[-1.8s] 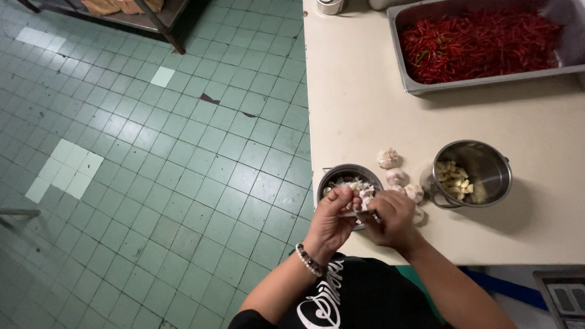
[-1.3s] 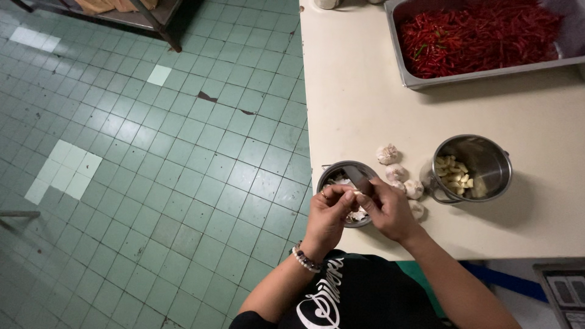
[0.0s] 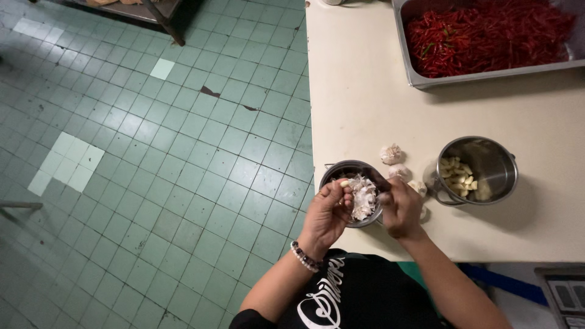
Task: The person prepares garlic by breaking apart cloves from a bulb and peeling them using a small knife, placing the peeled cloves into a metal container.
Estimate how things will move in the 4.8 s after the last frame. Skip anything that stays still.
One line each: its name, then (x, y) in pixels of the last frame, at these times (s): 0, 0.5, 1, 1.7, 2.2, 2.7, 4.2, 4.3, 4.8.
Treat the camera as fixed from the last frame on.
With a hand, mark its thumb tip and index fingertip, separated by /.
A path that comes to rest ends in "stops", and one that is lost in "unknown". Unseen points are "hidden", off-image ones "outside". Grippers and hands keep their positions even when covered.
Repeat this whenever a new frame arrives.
small knife with pink handle: (381, 184) (368, 174) (419, 206) (475, 295) (433, 245) (448, 263) (405, 221) (405, 220) (411, 213)
garlic clove: (345, 184) (366, 188) hidden hidden hidden hidden hidden hidden hidden
garlic clove: hidden hidden hidden (399, 220) (404, 238) (409, 257) (382, 213) (383, 212) (388, 206)
left hand: (337, 183)/(343, 183) (330, 182)/(338, 187) (362, 187)/(359, 182) (435, 179)/(444, 162) (383, 237)/(397, 227) (401, 258)/(408, 256) (352, 208)/(352, 202) (349, 210)/(347, 205) (347, 202)/(361, 186)
right hand: (387, 192)/(383, 196) (365, 191)/(372, 191) (408, 216)/(427, 201) (461, 302)/(472, 295) (432, 259)/(439, 246) (433, 271)/(444, 264) (387, 215)/(388, 210) (387, 214)/(389, 209) (393, 211)/(394, 205)

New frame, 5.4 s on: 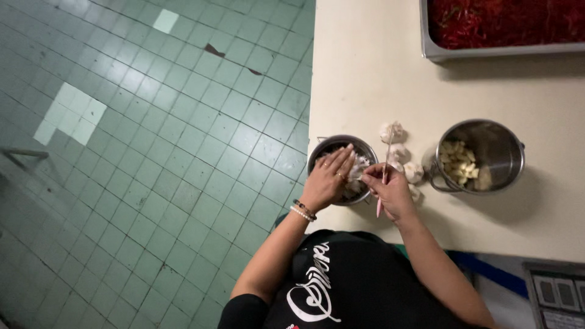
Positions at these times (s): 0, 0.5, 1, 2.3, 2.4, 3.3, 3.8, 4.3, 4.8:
small knife with pink handle: (384, 175) (356, 170) (360, 169) (358, 176) (361, 175) (363, 171) (351, 177) (355, 191) (353, 171)
garlic clove: (361, 177) (350, 178) (341, 175) (349, 182) (350, 182) (356, 180) (344, 184) (336, 174) (345, 176)
left hand: (350, 182)/(355, 152) (347, 177)/(352, 173) (339, 177)/(344, 170) (349, 185)/(350, 185) (350, 185)/(351, 184) (349, 181)/(352, 178) (339, 177)/(345, 173) (334, 174)/(338, 162) (338, 177)/(340, 169)
right hand: (363, 177)/(367, 173) (351, 183)/(359, 168) (366, 179)/(361, 179) (354, 185)/(360, 185) (356, 183)/(361, 179) (363, 179)/(370, 174) (351, 186)/(364, 188) (348, 197)/(355, 196) (349, 182)/(354, 172)

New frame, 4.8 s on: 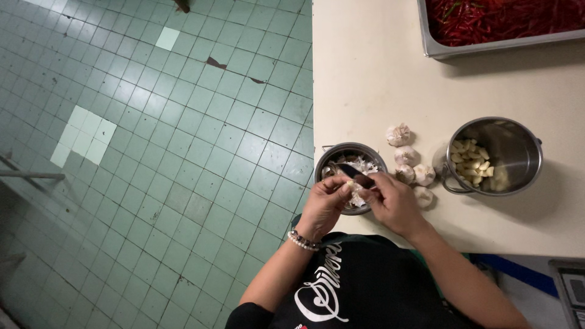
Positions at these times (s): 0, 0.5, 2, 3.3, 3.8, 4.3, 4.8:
small knife with pink handle: (363, 181) (365, 181) (380, 169) (371, 177) (376, 175) (371, 172) (386, 164)
garlic clove: (355, 186) (355, 187) (365, 192) (363, 191) (362, 190) (361, 186) (376, 179)
left hand: (348, 187)/(350, 179) (351, 187)/(352, 183) (361, 196)/(364, 188) (357, 193)/(360, 195) (358, 190)/(361, 192) (357, 187)/(361, 188) (354, 186)/(359, 187)
right hand: (360, 192)/(364, 181) (366, 192)/(361, 190) (383, 184)/(374, 189) (372, 193)/(367, 196) (367, 194)/(364, 185) (365, 190)/(365, 185) (376, 179)/(376, 180)

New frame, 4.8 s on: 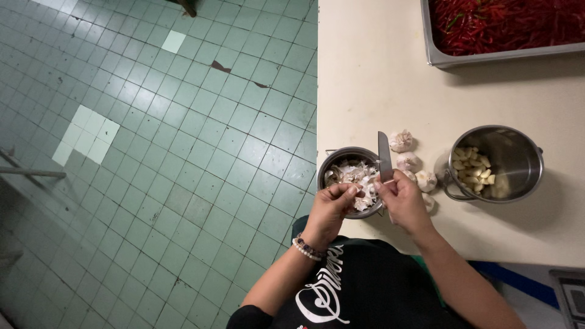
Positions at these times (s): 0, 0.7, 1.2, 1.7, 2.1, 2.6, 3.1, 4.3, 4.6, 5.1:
small knife with pink handle: (386, 168) (386, 166) (481, 220) (477, 217) (397, 172) (370, 176) (367, 180) (366, 185) (372, 185) (366, 197)
garlic clove: hidden hidden hidden (421, 170) (356, 188) (355, 195) (355, 196) (360, 195) (364, 197) (358, 202)
left hand: (354, 189)/(359, 191) (352, 189)/(356, 190) (445, 169)/(443, 170) (425, 148)/(432, 148) (353, 190)/(358, 169) (349, 194)/(354, 184) (356, 199)/(347, 168) (356, 198)/(347, 171) (358, 200)/(353, 181) (355, 202)/(357, 199)
right hand: (376, 183)/(376, 184) (376, 187)/(378, 182) (473, 218)/(484, 215) (468, 223)/(471, 215) (401, 178)/(395, 193) (363, 193)/(364, 185) (361, 197)/(355, 190) (362, 197)/(369, 188) (367, 204)/(369, 193) (359, 208)/(369, 193)

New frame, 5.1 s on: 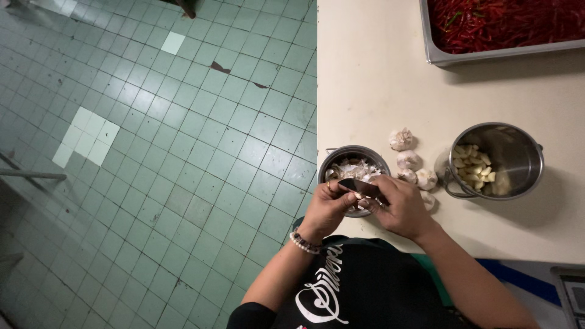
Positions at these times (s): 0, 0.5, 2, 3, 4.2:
small knife with pink handle: (367, 190) (368, 189) (370, 175) (371, 184) (376, 172)
garlic clove: (359, 196) (359, 197) (362, 185) (365, 201) (345, 181)
left hand: (356, 195)/(359, 192) (358, 194)/(364, 189) (358, 193)/(360, 176) (366, 201)/(364, 194) (341, 184)/(340, 179)
right hand: (361, 200)/(370, 186) (360, 199)/(373, 197) (368, 188)/(371, 183) (371, 198)/(374, 196) (382, 176)/(380, 182)

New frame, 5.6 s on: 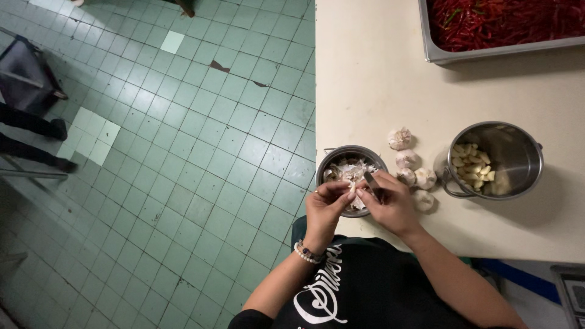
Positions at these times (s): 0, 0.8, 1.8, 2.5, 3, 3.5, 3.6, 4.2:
small knife with pink handle: (373, 184) (384, 190) (386, 190) (381, 187) (390, 187) (455, 173) (485, 160) (413, 230)
garlic clove: (354, 186) (357, 192) (357, 189) (360, 192) (368, 185) hidden hidden hidden
left hand: (351, 193)/(348, 184) (349, 191)/(352, 185) (350, 193)/(355, 188) (355, 195)/(358, 191) (350, 191)/(356, 194) (355, 190)/(351, 188) (359, 190)/(356, 176) (351, 181)/(349, 172)
right hand: (359, 193)/(358, 188) (363, 193)/(365, 193) (362, 195)/(361, 194) (364, 198)/(364, 197) (370, 184)/(370, 186) (437, 169)/(438, 171) (474, 168)/(490, 159) (418, 240)/(419, 229)

